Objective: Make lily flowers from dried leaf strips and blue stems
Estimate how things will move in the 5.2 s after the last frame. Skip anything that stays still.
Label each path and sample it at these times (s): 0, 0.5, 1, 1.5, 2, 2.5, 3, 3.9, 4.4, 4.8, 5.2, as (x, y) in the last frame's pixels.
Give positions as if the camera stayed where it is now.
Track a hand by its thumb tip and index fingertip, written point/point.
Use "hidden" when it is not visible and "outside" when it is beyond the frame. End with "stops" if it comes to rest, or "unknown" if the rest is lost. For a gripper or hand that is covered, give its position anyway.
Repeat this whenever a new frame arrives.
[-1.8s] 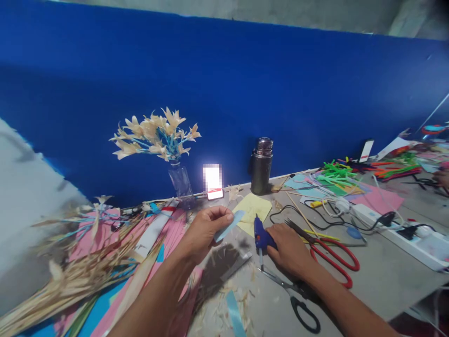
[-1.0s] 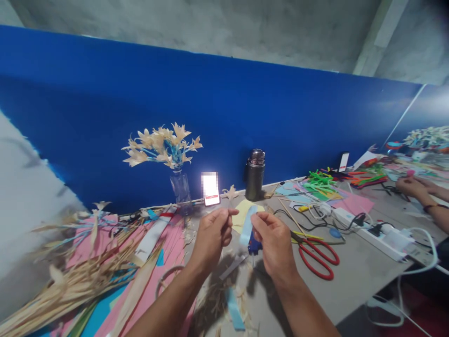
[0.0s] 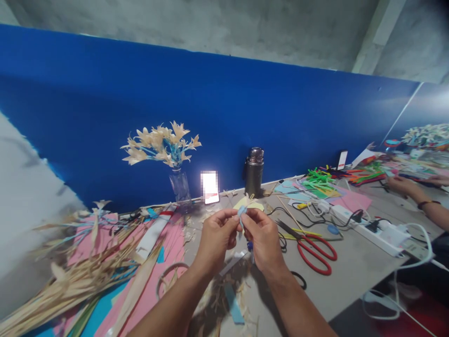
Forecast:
light blue ribbon strip: (241, 215) (241, 214) (241, 214) (245, 217) (246, 219) (244, 217) (244, 223) (251, 219) (239, 238) (238, 239) (242, 243)
small dried-leaf lily on a thin stem: (248, 200) (248, 199) (248, 200) (252, 200) (255, 205) (254, 204) (251, 203) (263, 205) (248, 211) (241, 211) (240, 210)
left hand: (244, 215)/(240, 214) (243, 214)/(241, 213) (243, 213)/(241, 214) (245, 215)/(243, 215) (244, 218)/(246, 218) (240, 218)/(244, 218) (248, 218)/(243, 219) (252, 229)/(248, 224) (244, 221)/(245, 223) (242, 222)/(239, 226) (246, 223)/(242, 223)
right hand: (241, 213)/(241, 215) (241, 212)/(242, 213) (241, 212)/(244, 214) (251, 208)/(250, 213) (248, 210)/(251, 219) (248, 214)/(249, 214) (251, 218)/(250, 217) (254, 213)/(254, 216) (244, 223)/(244, 232) stops

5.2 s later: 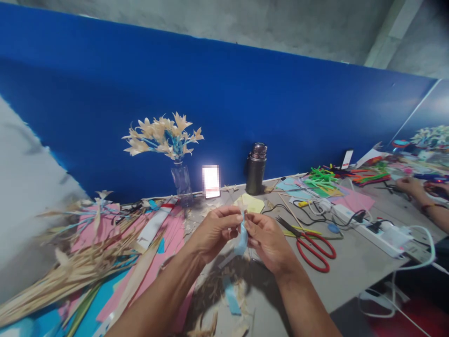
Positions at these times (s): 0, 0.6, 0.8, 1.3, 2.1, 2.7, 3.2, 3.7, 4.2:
light blue ribbon strip: (242, 238) (239, 237) (237, 232) (238, 228) (238, 227) (234, 230) (243, 229) (249, 215) (259, 223)
small dried-leaf lily on a thin stem: (241, 205) (239, 205) (235, 200) (234, 197) (236, 198) (232, 200) (238, 199) (243, 198) (245, 196)
left hand: (247, 218)/(243, 218) (245, 215)/(238, 216) (242, 210)/(235, 213) (239, 207)/(232, 212) (242, 210)/(238, 208) (241, 220)/(235, 218) (242, 219)/(236, 216) (238, 205)/(229, 220) (239, 206)/(232, 220)
right hand: (243, 220)/(241, 229) (246, 220)/(240, 225) (251, 219)/(240, 222) (243, 226)/(241, 232) (244, 224)/(243, 231) (241, 229)/(242, 240) (247, 228)/(247, 237) (252, 229)/(253, 236) (252, 227)/(254, 234)

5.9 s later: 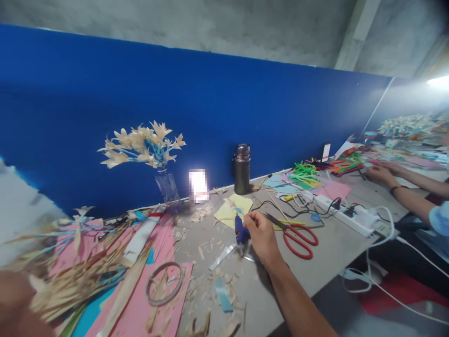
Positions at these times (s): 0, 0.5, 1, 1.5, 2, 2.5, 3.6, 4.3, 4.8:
light blue ribbon strip: (239, 212) (247, 204) (240, 212) (236, 228) (228, 226) (226, 238) (221, 236) (225, 228) (220, 233)
small dried-leaf lily on a thin stem: (231, 203) (240, 191) (230, 195) (208, 225) (208, 211) (209, 213) (212, 218) (217, 216) (212, 216)
right hand: (246, 217)/(245, 223) (254, 214)/(252, 218) (246, 226)/(245, 229) (238, 240)/(235, 245) (227, 241)/(226, 243) (239, 221)/(239, 227) (227, 236)/(223, 238) (228, 233)/(227, 235) (226, 235)/(223, 235)

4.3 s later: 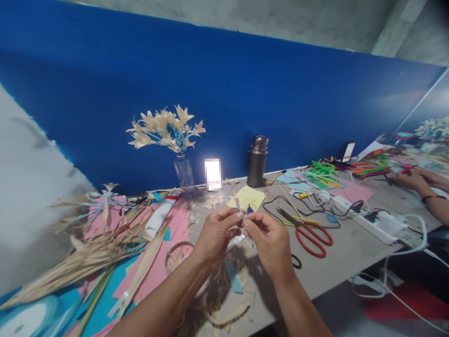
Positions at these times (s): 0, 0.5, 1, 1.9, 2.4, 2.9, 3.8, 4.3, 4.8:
blue hot glue gun: (250, 211) (250, 211) (250, 211) (250, 211) (250, 211) (260, 223) (254, 224) (258, 221) (273, 231)
light blue ribbon strip: (243, 215) (239, 220) (242, 219) (239, 215) (232, 214) (229, 214) (229, 213) (232, 210) (237, 214)
small dried-leaf lily on a thin stem: (236, 203) (231, 203) (232, 202) (225, 199) (220, 198) (216, 198) (219, 199) (219, 195) (225, 196)
left hand: (245, 213)/(243, 216) (242, 212)/(233, 218) (242, 212)/(237, 217) (236, 205)/(230, 212) (231, 205)/(224, 212) (228, 204)/(221, 212) (228, 204)/(223, 210) (228, 201)/(222, 205) (234, 204)/(230, 209)
right hand: (246, 221)/(244, 223) (244, 223)/(240, 222) (249, 222)/(243, 221) (269, 211)/(269, 218) (267, 222)/(267, 221) (272, 229)/(265, 220) (261, 235)/(257, 229) (265, 227)/(263, 220) (244, 221)/(241, 212)

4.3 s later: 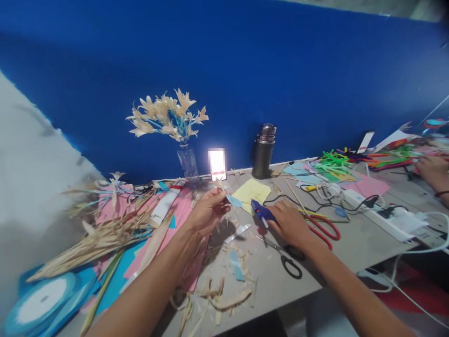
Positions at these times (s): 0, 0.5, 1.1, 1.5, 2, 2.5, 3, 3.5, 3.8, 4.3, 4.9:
blue hot glue gun: (262, 213) (277, 224) stops
small dried-leaf lily on a thin stem: (222, 186) (228, 187) (227, 188) (228, 191) (224, 191) (219, 187) (219, 188) (215, 187) (223, 184) (222, 186) (233, 176)
left hand: (231, 192)/(225, 196) (237, 195)/(233, 200) (236, 199)/(228, 196) (237, 201)/(227, 198) (232, 195)/(223, 196) (234, 194)/(227, 195) (233, 194)/(224, 200) (229, 191)/(219, 200) (236, 196)/(231, 200) (231, 193)/(228, 201) (232, 193)/(233, 198)
right hand: (268, 218)/(266, 211) (246, 213)/(244, 204) (243, 210)/(237, 215) (246, 212)/(241, 216) (239, 211)/(234, 215) (242, 204)/(239, 209) (243, 205)/(241, 209) (233, 209)/(230, 212) (237, 206)/(237, 209) (237, 208)/(234, 210) (240, 212)/(244, 212)

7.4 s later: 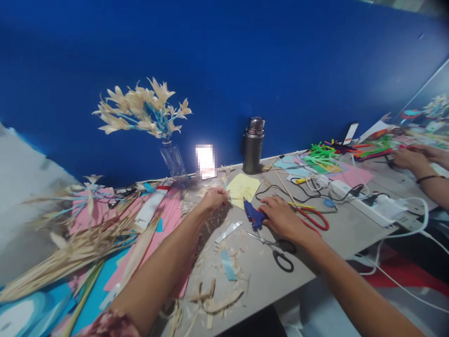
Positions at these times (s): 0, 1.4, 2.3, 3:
light blue ribbon strip: (227, 190) (225, 187) (224, 182) (233, 186)
small dried-leaf lily on a thin stem: (224, 178) (222, 175) (219, 169) (229, 171)
left hand: (234, 198)/(228, 198) (234, 193)/(225, 196) (230, 188)/(222, 192) (239, 193)/(232, 195)
right hand: (266, 220)/(260, 212) (261, 234)/(252, 224) (259, 228)/(252, 221) (243, 196)/(240, 201)

